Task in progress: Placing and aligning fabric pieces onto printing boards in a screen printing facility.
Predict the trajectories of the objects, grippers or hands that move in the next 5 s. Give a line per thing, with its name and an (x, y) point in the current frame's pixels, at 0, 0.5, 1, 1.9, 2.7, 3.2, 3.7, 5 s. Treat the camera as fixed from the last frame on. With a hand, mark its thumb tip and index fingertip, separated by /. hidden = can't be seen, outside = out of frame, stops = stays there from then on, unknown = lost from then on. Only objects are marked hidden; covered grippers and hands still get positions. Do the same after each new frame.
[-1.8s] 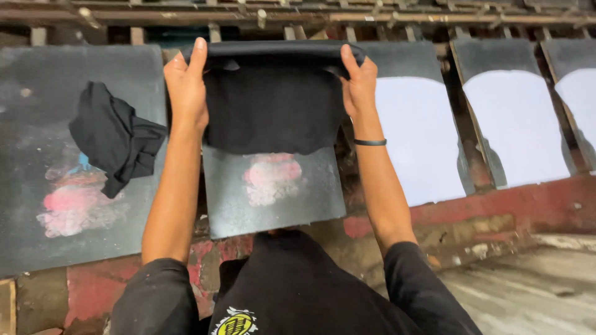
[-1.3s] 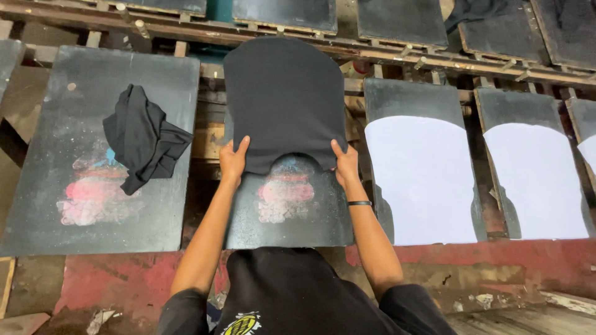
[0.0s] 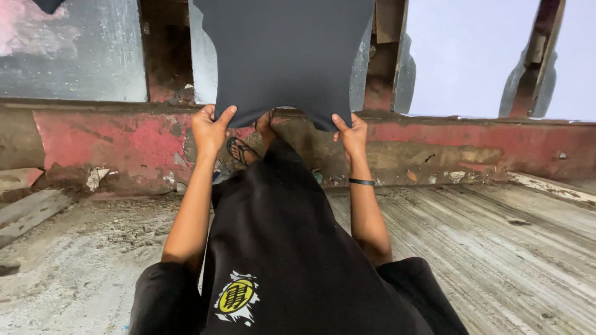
black fabric panel: (287, 42) (282, 33) (282, 12) outside outside (286, 8) stops
white fabric panel: (468, 51) (468, 51) (468, 51) (468, 51) (468, 51) (468, 51) (468, 51) (424, 51)
left hand: (233, 108)/(228, 115) (211, 85)/(208, 88) outside outside outside outside (297, 69)/(278, 34) outside
right hand: (332, 112)/(336, 117) (329, 119)/(328, 124) outside outside outside outside (301, 74)/(328, 39) outside

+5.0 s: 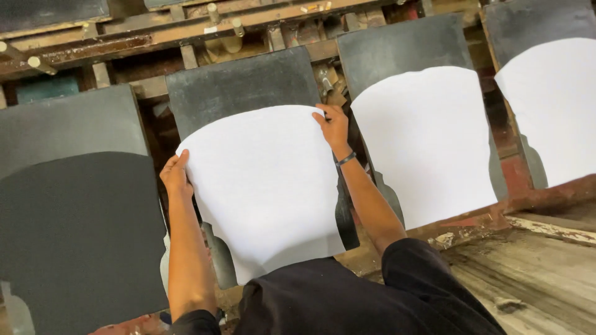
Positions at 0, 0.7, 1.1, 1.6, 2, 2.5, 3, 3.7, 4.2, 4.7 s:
white fabric panel: (265, 191) (258, 177) (284, 278) (272, 177) (273, 179) (272, 180) (281, 180) (272, 169) (278, 181) (268, 184)
left hand: (185, 148)/(183, 150) (154, 170)/(149, 178) (130, 289)/(107, 265) (178, 133)/(175, 137) (179, 131)/(178, 137) (179, 144)/(187, 153) (185, 145)/(190, 150) (207, 237)/(199, 242) (254, 279)/(254, 292) (240, 281)/(238, 285)
right hand: (313, 111)/(316, 105) (362, 124)/(374, 119) (436, 203)/(443, 182) (325, 95)/(326, 91) (329, 93)/(331, 89) (333, 96)/(336, 96) (330, 101)/(331, 102) (350, 180)/(361, 167) (347, 250)/(344, 250) (336, 263)/(340, 254)

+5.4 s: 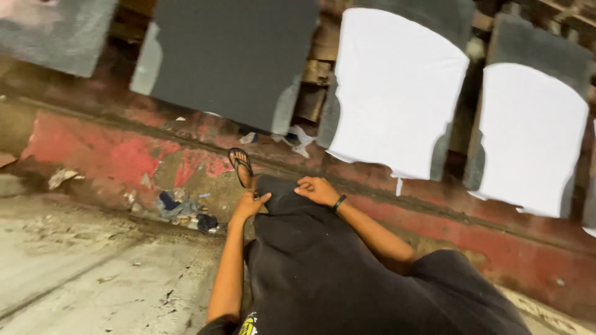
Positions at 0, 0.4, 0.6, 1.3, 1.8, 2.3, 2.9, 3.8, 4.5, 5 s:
black fabric panel: hidden outside outside outside (19, 15) (11, 16) outside outside outside outside
left hand: (275, 194)/(261, 195) (146, 152)/(145, 158) (79, 142)/(82, 149) outside outside (16, 69)/(34, 80) outside outside outside outside
right hand: (294, 191)/(297, 183) (145, 121)/(141, 114) (74, 7)/outside outside (27, 103)/(61, 104) outside outside outside outside outside

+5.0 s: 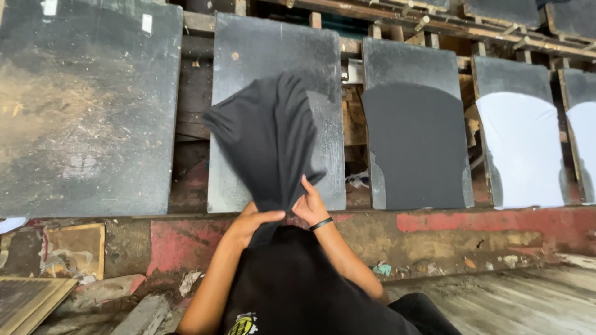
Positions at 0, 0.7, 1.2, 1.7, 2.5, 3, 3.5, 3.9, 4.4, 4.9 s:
black fabric panel: (270, 140) (270, 113) (280, 111) (285, 28) (281, 133) (280, 160) (280, 167) (277, 156) (275, 141) (279, 124)
left hand: (285, 212)/(280, 196) (273, 99)/(272, 98) (249, 85)/(245, 75) (229, 22)/(230, 20) (246, 176)/(243, 182) (241, 206)/(238, 213) (236, 219)/(231, 225) (217, 215)/(216, 215) (228, 82)/(220, 71) (220, 65)/(215, 69)
right hand: (305, 173)/(293, 176) (294, 127)/(263, 144) (341, 92)/(321, 84) (356, 1)/(363, 3) (331, 176)/(332, 178) (329, 208)/(333, 213) (323, 218)/(326, 221) (328, 214)/(326, 217) (328, 95)/(335, 84) (348, 82)/(351, 84)

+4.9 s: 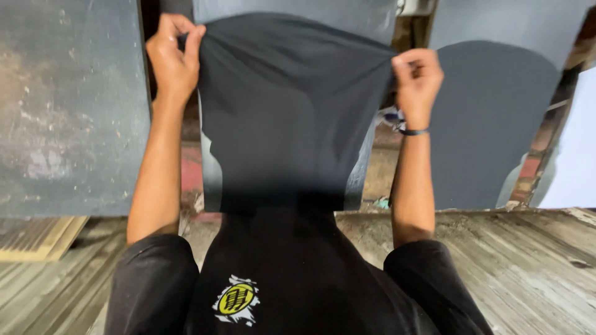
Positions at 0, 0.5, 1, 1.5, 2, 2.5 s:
left hand: (198, 24)/(191, 31) (197, 10)/(183, 12) (192, 5)/(180, 13) (281, 89)/(273, 52) (295, 118)/(281, 90) (221, 237)/(196, 217)
right hand: (399, 58)/(404, 61) (388, 43)/(404, 40) (386, 37)/(395, 43) (303, 97)/(322, 60) (287, 95)/(292, 57) (234, 81)/(251, 46)

